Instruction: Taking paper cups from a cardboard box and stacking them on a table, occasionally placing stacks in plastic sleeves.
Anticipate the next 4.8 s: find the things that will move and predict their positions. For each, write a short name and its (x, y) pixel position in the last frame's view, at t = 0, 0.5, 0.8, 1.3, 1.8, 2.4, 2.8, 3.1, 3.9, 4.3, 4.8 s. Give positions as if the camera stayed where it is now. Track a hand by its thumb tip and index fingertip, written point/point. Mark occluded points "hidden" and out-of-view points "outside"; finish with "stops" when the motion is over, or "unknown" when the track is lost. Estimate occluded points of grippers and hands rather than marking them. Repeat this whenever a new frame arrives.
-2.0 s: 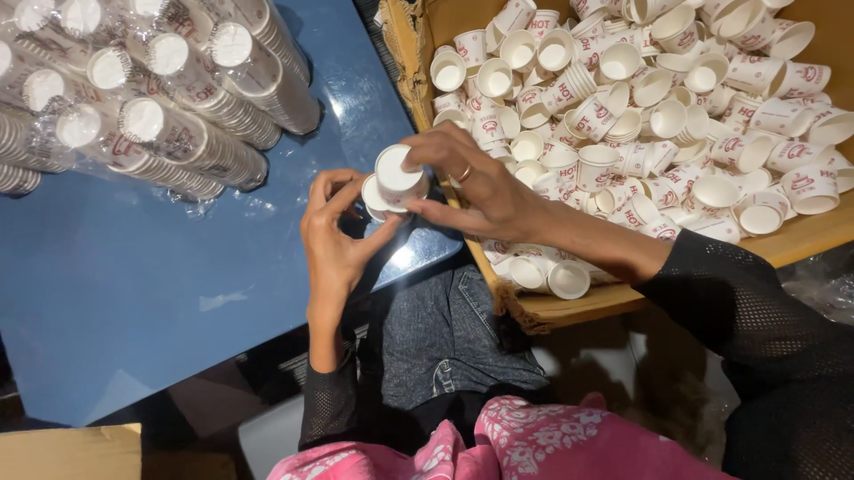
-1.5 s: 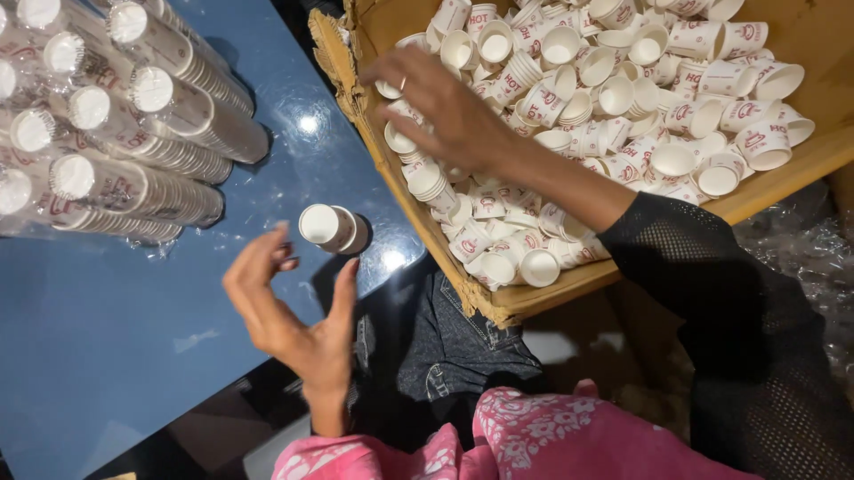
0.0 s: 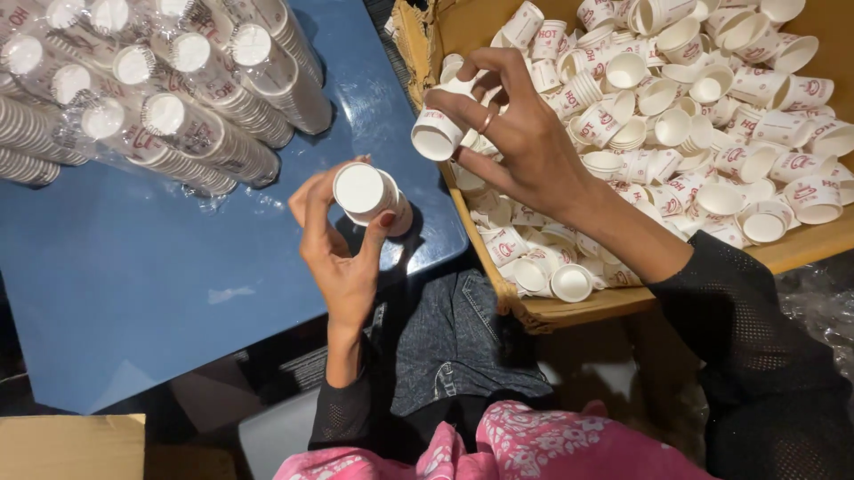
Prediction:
white paper cup with red print: (446, 123) (398, 200) (385, 206) (378, 207) (378, 207) (378, 207) (378, 207) (378, 207) (378, 207) hidden hidden
white paper cup with red print: hidden hidden hidden hidden hidden hidden hidden hidden hidden (427, 207) (377, 205)
left hand: (402, 213)/(362, 172) (407, 231)/(376, 193) (413, 234)/(384, 198) (365, 288)/(277, 262) (331, 404)/(255, 352) (362, 330)/(350, 293) (557, 383)/(561, 335) (643, 281)/(649, 269) (561, 154)/(579, 114) (466, 220)/(424, 176) (403, 221)/(368, 179)
right hand: (452, 151)/(433, 99) (409, 239)/(391, 192) (408, 236)/(382, 191) (589, 113)/(592, 112) (602, 125)/(617, 118) (618, 133)/(639, 132) (619, 151)/(631, 141) (626, 170)/(598, 151) unknown

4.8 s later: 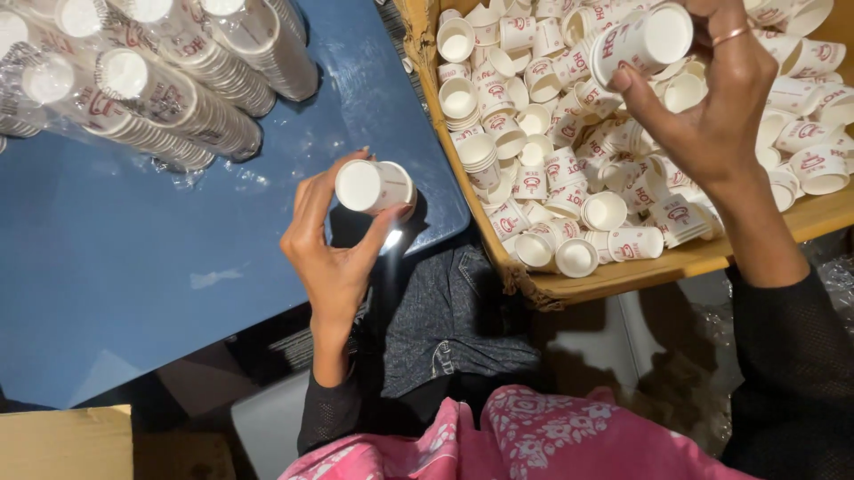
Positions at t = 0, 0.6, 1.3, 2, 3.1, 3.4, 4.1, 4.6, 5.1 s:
upside-down stack of paper cups: (396, 193) (404, 202) (398, 209) (398, 209) (398, 209) (398, 209) (350, 164) (314, 129) (335, 151)
few nested white paper cups: (640, 45) (405, 186) (390, 203) (390, 203) (390, 203) (390, 203) hidden hidden hidden
white paper cup with red print: hidden hidden hidden (581, 196) (319, 244) (339, 234) (407, 212) (298, 111) (322, 137)
white paper cup with red print: (603, 212) (603, 212) (617, 211) hidden (583, 221) (577, 219) (577, 220) (564, 225) (563, 213)
left hand: (399, 205)/(359, 158) (426, 219)/(403, 181) (540, 256)/(565, 225) (573, 221)/(576, 208) (375, 275)/(333, 238) (399, 270)/(338, 225) (440, 233)/(389, 182) (331, 135)/(273, 106) (355, 163)/(309, 131)
right hand: (631, 79)/(668, 28) (409, 223)/(417, 178) (619, 238)/(618, 211) (575, 239)/(601, 183) (561, 240)/(576, 182) (554, 240)/(571, 181) (555, 249)/(575, 186) (544, 248)/(565, 190) (540, 233)/(576, 190)

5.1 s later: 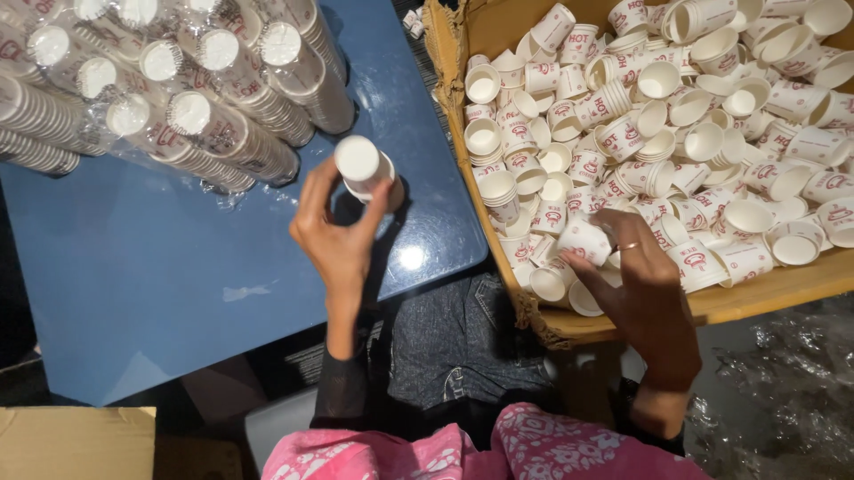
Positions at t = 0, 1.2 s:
upside-down stack of paper cups: (371, 175) (433, 270)
white paper cup with red print: (360, 163) (412, 271)
white paper cup with red print: (586, 240) (643, 249)
left hand: (388, 186)/(348, 155) (478, 354)/(458, 341)
right hand: (562, 258)/(598, 218) (633, 254)/(657, 206)

